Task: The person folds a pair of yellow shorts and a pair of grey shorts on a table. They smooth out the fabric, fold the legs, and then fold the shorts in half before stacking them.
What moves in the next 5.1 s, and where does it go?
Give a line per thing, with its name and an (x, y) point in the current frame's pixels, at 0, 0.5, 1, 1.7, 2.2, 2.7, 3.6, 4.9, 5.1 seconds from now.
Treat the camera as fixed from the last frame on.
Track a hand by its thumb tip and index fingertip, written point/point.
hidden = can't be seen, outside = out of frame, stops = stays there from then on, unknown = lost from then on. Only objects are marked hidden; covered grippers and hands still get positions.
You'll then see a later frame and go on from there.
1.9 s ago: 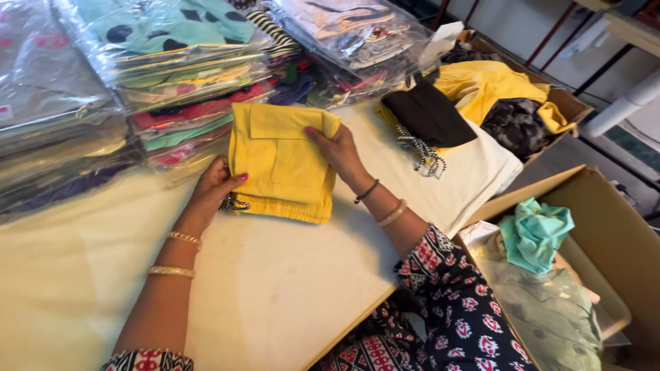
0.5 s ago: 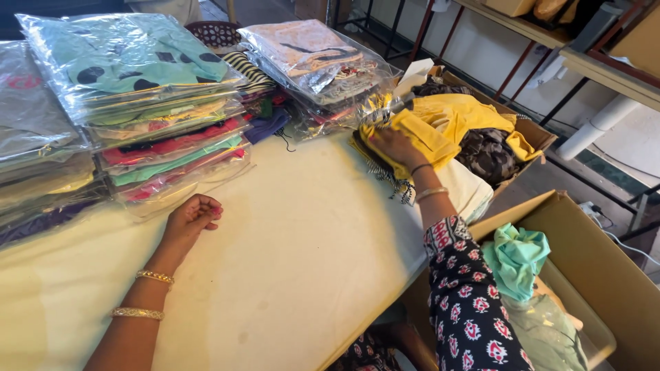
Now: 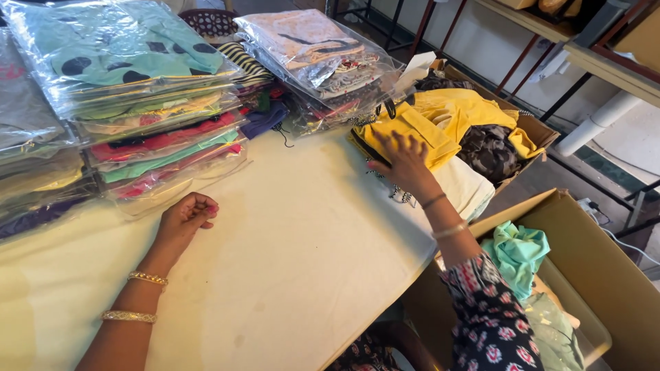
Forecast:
yellow cargo shorts with elastic waist: (461, 108) (461, 108) (461, 108) (461, 99) (476, 108) (540, 74) (250, 231) (153, 224) (159, 238)
left hand: (211, 212)/(214, 207) (210, 209)/(214, 205) (210, 207)/(214, 202) (216, 228)/(216, 218) (221, 233)/(221, 224) (219, 225)/(218, 218) (178, 236)/(156, 199) outside outside
right hand: (371, 162)/(378, 133) (413, 145)/(442, 125) (439, 138)/(459, 128) (445, 128)/(464, 114) (505, 109)/(510, 107) (657, 17)/(651, 28) (256, 200)/(241, 171) (294, 219)/(278, 186) (297, 199)/(295, 194)

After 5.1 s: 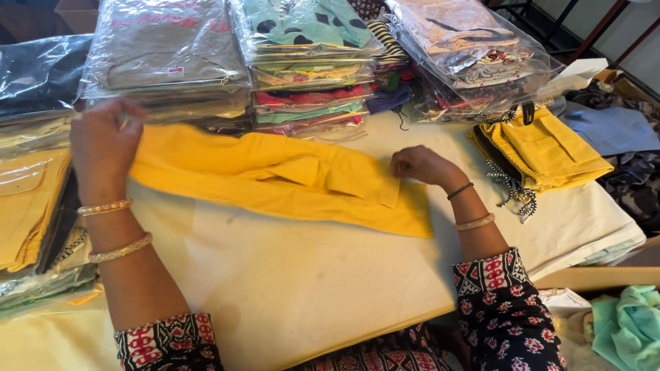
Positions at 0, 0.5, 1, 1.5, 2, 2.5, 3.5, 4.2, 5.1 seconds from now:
yellow cargo shorts with elastic waist: (278, 175) (292, 200) (287, 203) (295, 197) (282, 201) (269, 198) (376, 120) (375, 132) (329, 147)
left hand: (141, 118)/(143, 111) (257, 187)/(248, 169) (264, 136)/(248, 137) (228, 168)/(228, 159) (397, 254)/(406, 234) (365, 192)/(363, 185) (294, 196)/(285, 177) (250, 194)/(239, 187) (182, 149)/(173, 146)
right hand: (395, 179)/(393, 174) (370, 203)/(366, 181) (397, 136)/(402, 136) (405, 138)/(405, 130) (399, 151)/(399, 150) (395, 172)/(383, 174) outside outside (489, 51)/(487, 45)

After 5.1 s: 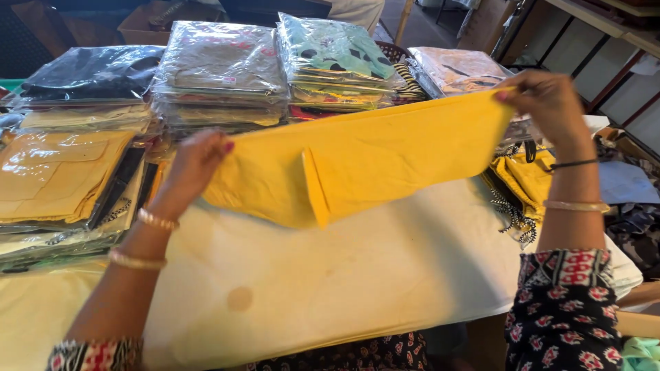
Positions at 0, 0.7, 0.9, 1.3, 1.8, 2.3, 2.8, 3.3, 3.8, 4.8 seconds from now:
yellow cargo shorts with elastic waist: (356, 160) (279, 189) (276, 187) (278, 190) (315, 231) (319, 231) (320, 229) (309, 238) (315, 226) (311, 216)
left hand: (232, 148)/(224, 144) (192, 242)/(200, 228) (191, 239)/(195, 222) (188, 238)/(194, 225) (222, 283)/(225, 261) (273, 214)/(268, 195) (253, 216)/(247, 200) (226, 230)/(232, 227) (224, 208)/(210, 196) (289, 267)/(298, 219)
right hand: (499, 95)/(498, 90) (419, 188)/(412, 182) (380, 183)/(379, 169) (378, 164)/(384, 151) (426, 194)/(428, 192) (415, 188)/(416, 178) (437, 190)/(436, 180) (410, 196)/(408, 169) (424, 178)/(424, 180) (379, 277)/(362, 251)

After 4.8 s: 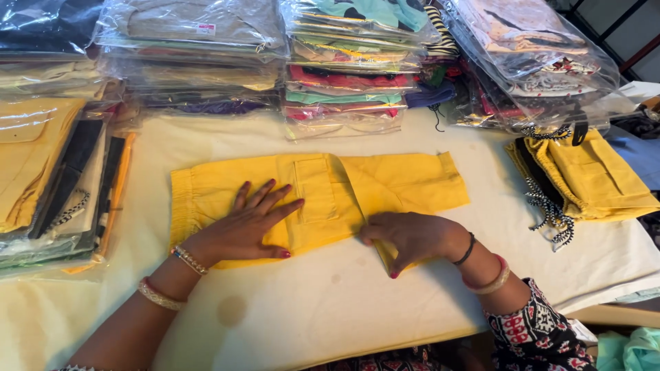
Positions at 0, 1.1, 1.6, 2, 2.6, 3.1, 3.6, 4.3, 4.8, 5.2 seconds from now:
left hand: (288, 258)/(299, 203) (298, 245)/(303, 231) (300, 242)/(295, 241) (299, 240)/(292, 242) (296, 250)/(296, 250) (298, 248)/(318, 239) (303, 251)/(324, 239) (302, 252)/(309, 248) (302, 251)/(307, 248) (312, 232)/(316, 206)
right hand: (391, 276)/(373, 245) (415, 206)/(406, 198) (443, 173)/(441, 158) (437, 162)/(435, 154) (439, 172)/(452, 149) (446, 153)/(450, 154) (443, 157)/(449, 154) (453, 149)/(459, 143) (451, 155)/(452, 151) (395, 165)/(392, 144)

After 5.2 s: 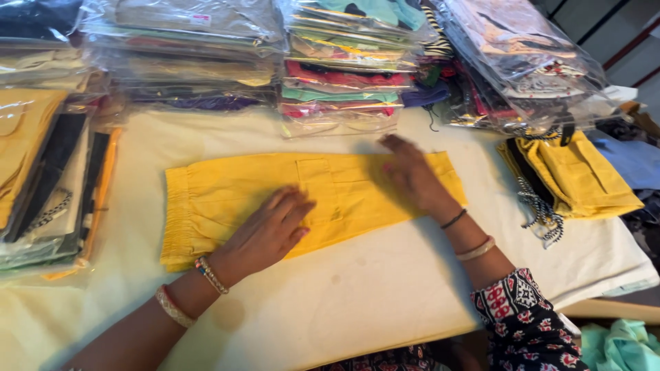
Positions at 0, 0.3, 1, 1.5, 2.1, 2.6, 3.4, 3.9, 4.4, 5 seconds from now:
yellow cargo shorts with elastic waist: (315, 201) (315, 201) (315, 201) (315, 201) (315, 201) (315, 201) (315, 201) (315, 201) (309, 192) (296, 206)
left hand: (308, 232)/(312, 205) (301, 248)/(292, 191) (313, 204)/(295, 172) (356, 218)/(347, 169) (361, 246)/(367, 201) (317, 198)/(311, 160) (249, 204)/(207, 162) (237, 258)/(204, 214) (351, 231)/(358, 194) (337, 184)/(337, 174)
right hand: (390, 163)/(387, 142) (356, 197)/(352, 159) (360, 197)/(365, 156) (355, 210)/(353, 169) (417, 159)/(431, 137) (412, 159)/(429, 136) (407, 155)/(422, 131) (420, 162)/(443, 130) (431, 177)/(447, 141) (400, 148)/(403, 120)

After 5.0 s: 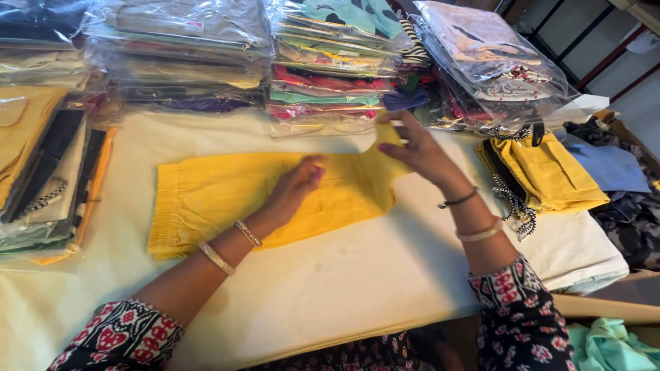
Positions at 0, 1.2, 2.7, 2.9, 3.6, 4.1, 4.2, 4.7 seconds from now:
yellow cargo shorts with elastic waist: (284, 198) (266, 203) (255, 202) (255, 202) (260, 206) (291, 195) (297, 193) (267, 200)
left hand: (325, 183)/(326, 175) (291, 188)/(288, 150) (295, 187)/(269, 151) (318, 198)/(306, 155) (280, 186)/(279, 157) (287, 191)/(294, 175) (291, 194)/(294, 174) (266, 131)/(273, 136)
right hand: (381, 149)/(384, 122) (358, 201)/(350, 176) (318, 188)/(323, 154) (320, 189)/(324, 156) (344, 190)/(343, 150) (372, 160)/(363, 142) (384, 151)/(375, 136) (332, 143)/(320, 128)

